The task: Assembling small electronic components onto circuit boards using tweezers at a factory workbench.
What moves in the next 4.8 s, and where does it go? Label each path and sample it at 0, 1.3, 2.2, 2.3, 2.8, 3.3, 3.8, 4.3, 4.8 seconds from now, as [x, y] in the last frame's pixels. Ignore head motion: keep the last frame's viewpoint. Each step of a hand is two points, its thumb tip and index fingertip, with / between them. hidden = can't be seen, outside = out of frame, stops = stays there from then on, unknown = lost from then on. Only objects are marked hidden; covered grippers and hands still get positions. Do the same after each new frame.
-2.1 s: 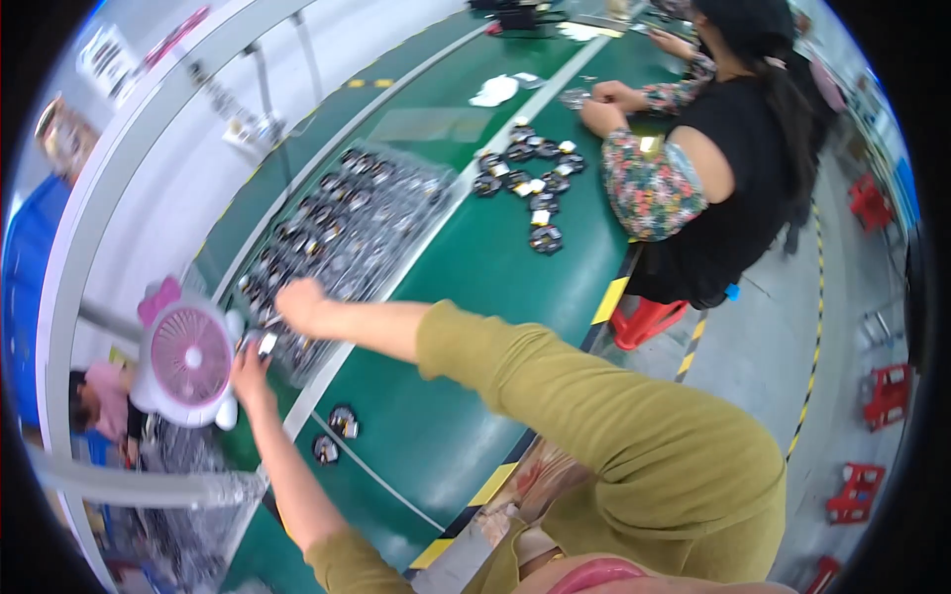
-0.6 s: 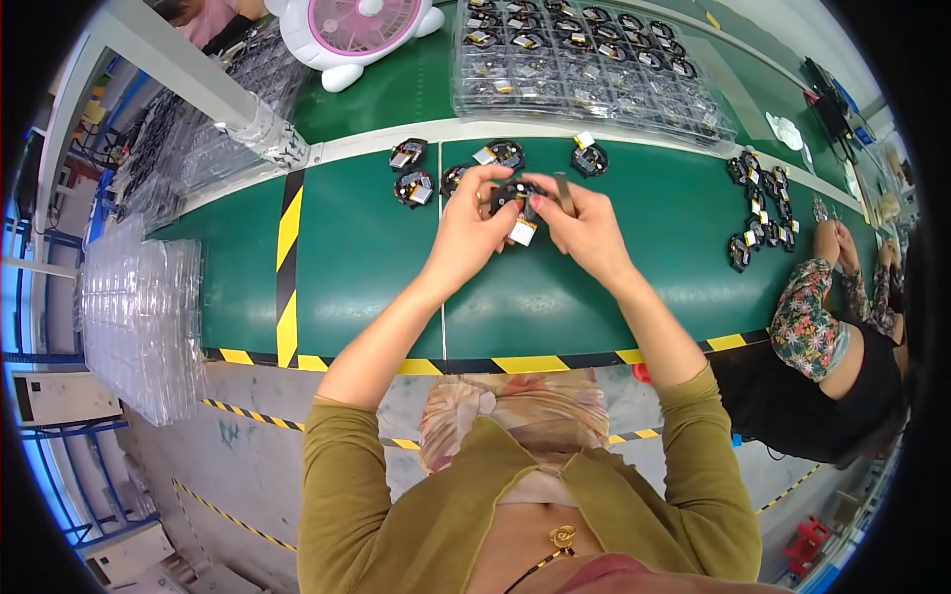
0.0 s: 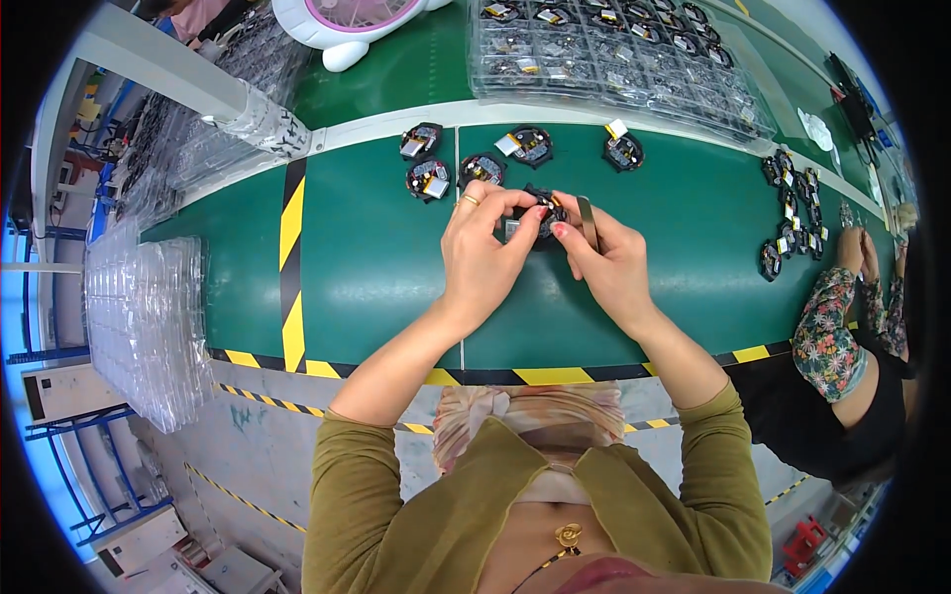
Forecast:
metal tweezers: [588, 224] [599, 229] [594, 239] [592, 215] [582, 247] [657, 219] [590, 220] [588, 233] [594, 220]
left hand: [535, 213]/[527, 206] [533, 223]/[527, 218] [536, 223]/[532, 204] [526, 217]/[526, 197] [523, 215]/[537, 198] [518, 211]/[535, 194] [520, 215]/[543, 203] [516, 208]/[534, 197] [524, 216]/[541, 196]
right hand: [559, 228]/[556, 196] [560, 239]/[555, 207] [563, 240]/[557, 227] [562, 235]/[559, 203] [572, 230]/[572, 214] [664, 180]/[612, 190] [578, 217]/[566, 204] [572, 229]/[561, 214] [588, 214]/[573, 204]

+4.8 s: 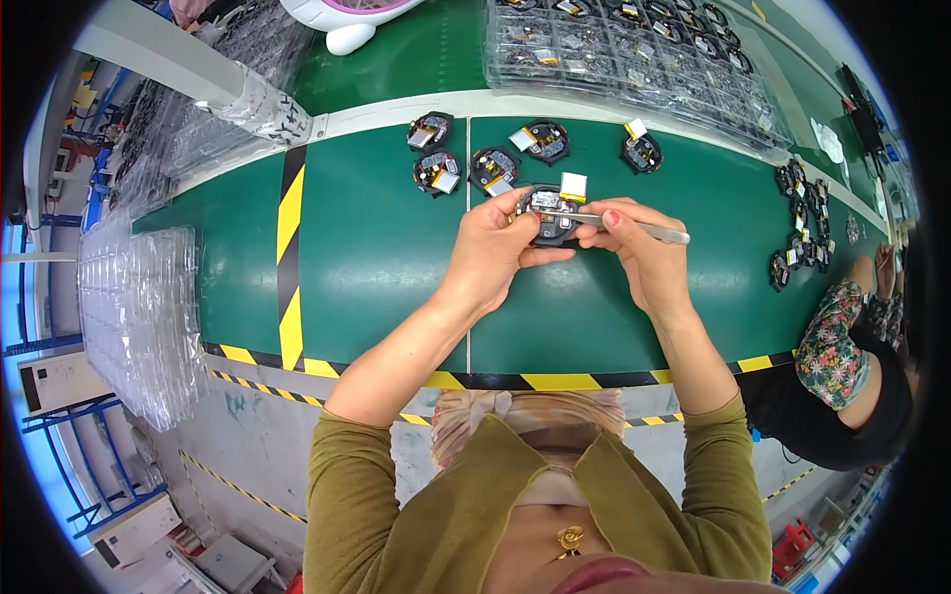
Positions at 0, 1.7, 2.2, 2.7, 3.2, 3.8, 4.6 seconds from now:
metal tweezers: [614, 224] [617, 222] [620, 221] [569, 267] [563, 268] [639, 210] [612, 188]
round black circuit module with battery: [548, 215] [556, 212] [557, 214] [546, 207] [560, 212] [617, 240] [762, 218]
round black circuit module with battery: [642, 153] [642, 153] [642, 153] [642, 153] [642, 153] [642, 153] [537, 232]
left hand: [539, 215]/[558, 195] [544, 213]/[553, 191] [544, 214]/[554, 193] [525, 188]/[544, 186] [524, 188]/[551, 192] [568, 230]/[571, 213] [540, 212]/[542, 161]
right hand: [608, 218]/[592, 206] [616, 211]/[600, 201] [619, 212]/[604, 197] [566, 262]/[550, 262] [558, 261]/[548, 265] [639, 230]/[648, 207] [587, 204]/[601, 197]

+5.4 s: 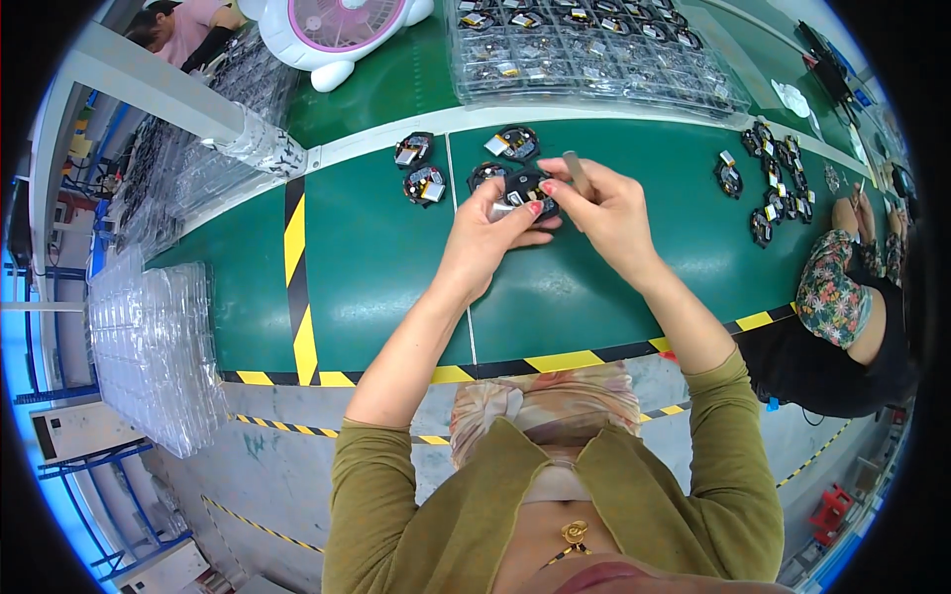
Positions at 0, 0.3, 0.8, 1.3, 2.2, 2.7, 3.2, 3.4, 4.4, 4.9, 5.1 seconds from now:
metal tweezers: [580, 178] [580, 182] [574, 190] [584, 196] [579, 215] [545, 250] [636, 182] [610, 181] [575, 202] [577, 194] [579, 194]
round black circuit module with battery: [530, 196] [535, 203] [534, 211] [533, 216] [534, 221] [528, 206] [522, 206] stops
left hand: [531, 200]/[533, 179] [517, 194]/[517, 179] [526, 207]/[520, 201] [524, 212]/[518, 208] [529, 207]/[532, 184] [521, 201]/[527, 181] [508, 198]/[516, 185] [506, 197]/[515, 181] [508, 199]/[523, 185] [505, 196]/[519, 179] [510, 198]/[519, 178]
right hand: [553, 190]/[549, 161] [552, 203]/[547, 177] [546, 213]/[543, 191] [549, 216]/[543, 192] [550, 221]/[545, 197] [543, 238]/[534, 217] [641, 145]/[602, 153] [616, 160]/[588, 161] [564, 201]/[550, 189] [572, 187]/[557, 178] [577, 185]/[561, 177]

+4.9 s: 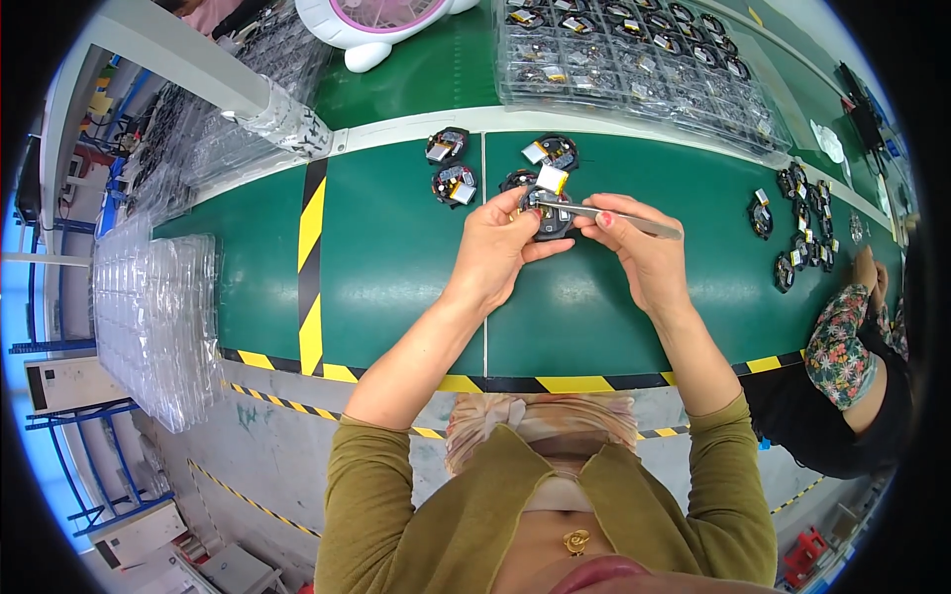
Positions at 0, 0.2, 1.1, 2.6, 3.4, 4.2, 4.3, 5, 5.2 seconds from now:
metal tweezers: [612, 218] [614, 219] [618, 221] [565, 278] [645, 151] [599, 218] [594, 226] [609, 234] [612, 236]
round black circuit module with battery: [547, 212] [552, 217] [556, 219] [562, 221] [748, 187] stops
round black circuit module with battery: [519, 181] [519, 181] [519, 181] [519, 181] [519, 181] [553, 211] [553, 215] [554, 224] [555, 226]
left hand: [537, 210]/[553, 193] [542, 213]/[553, 192] [549, 217]/[556, 194] [537, 197]/[565, 203] [515, 182]/[528, 167] [545, 207]/[538, 200] [542, 209]/[536, 202] [547, 224]/[541, 218] [543, 222]/[536, 219]
right hand: [609, 212]/[593, 198] [613, 209]/[597, 197] [616, 210]/[600, 201] [556, 271]/[546, 281] [631, 167]/[647, 157] [572, 222]/[571, 198] [571, 227]/[571, 200] [574, 234]/[578, 234] [576, 238]/[573, 224]

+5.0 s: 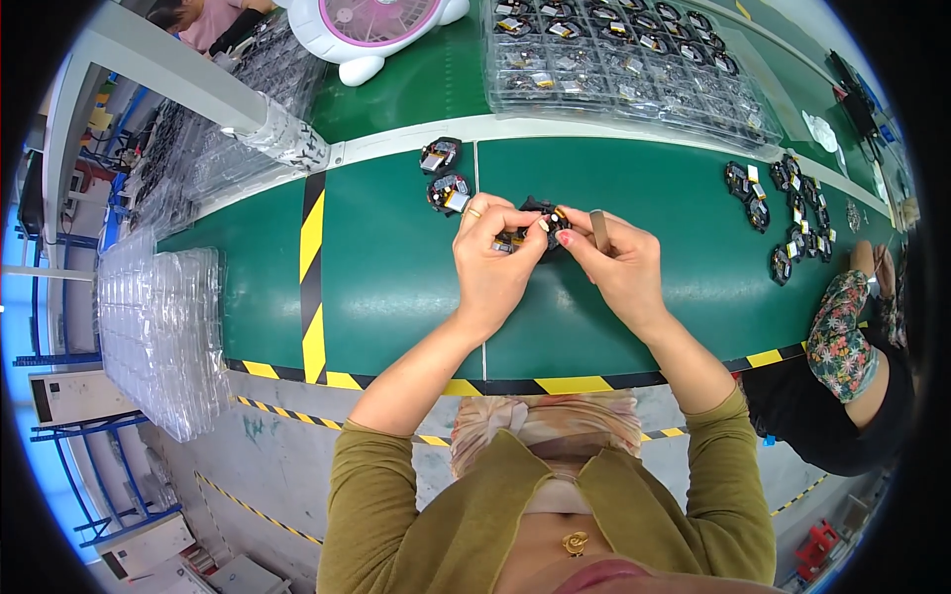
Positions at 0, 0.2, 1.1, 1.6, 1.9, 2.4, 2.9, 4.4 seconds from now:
metal tweezers: [600, 235] [604, 237] [563, 266] [602, 216] [674, 220] [667, 215] [592, 216] [597, 212]
round black circuit module with battery: [545, 227] [547, 229] [545, 218] [549, 223] [525, 204] [535, 218] [532, 215] [532, 208]
left hand: [539, 228]/[533, 222] [536, 226]/[528, 223] [536, 220]/[537, 190] [536, 214]/[538, 207] [507, 199]/[524, 193] [522, 209]/[534, 198] [522, 210]/[529, 202] [522, 205]/[528, 192]
right hand: [566, 236]/[570, 236] [568, 240]/[565, 227] [565, 249]/[559, 234] [596, 209]/[595, 200] [659, 186]/[622, 180] [691, 175]/[635, 174] [590, 208]/[574, 202] [595, 206]/[581, 195]

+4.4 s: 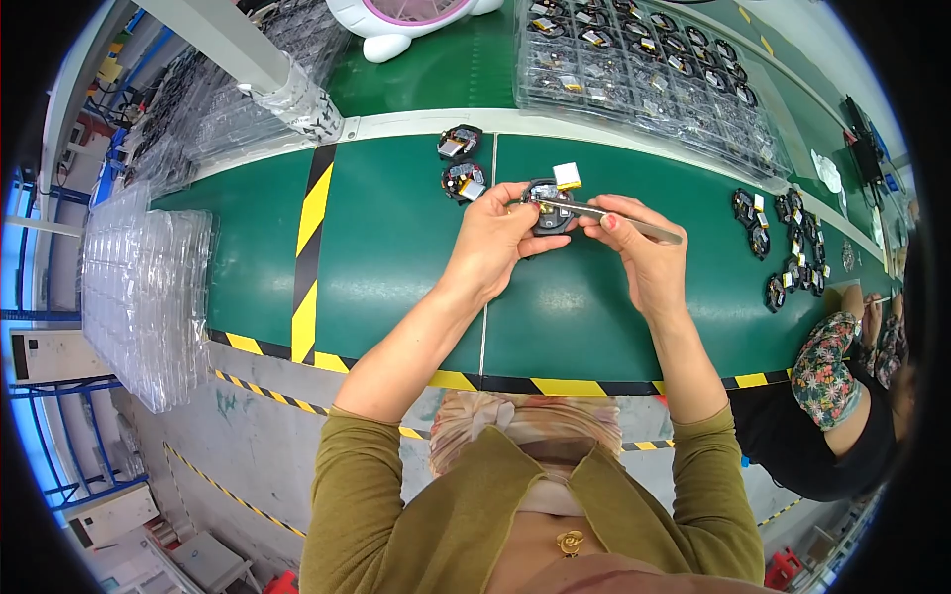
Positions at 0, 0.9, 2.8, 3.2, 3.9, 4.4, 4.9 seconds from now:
metal tweezers: [614, 218] [615, 220] hidden [616, 222] [627, 214] [566, 275] [580, 256]
left hand: [538, 203]/[544, 190] [546, 212]/[545, 193] [544, 212]/[547, 191] [544, 214]/[549, 194] [533, 190]/[544, 190] [538, 188]/[564, 200] [536, 186]/[563, 203]

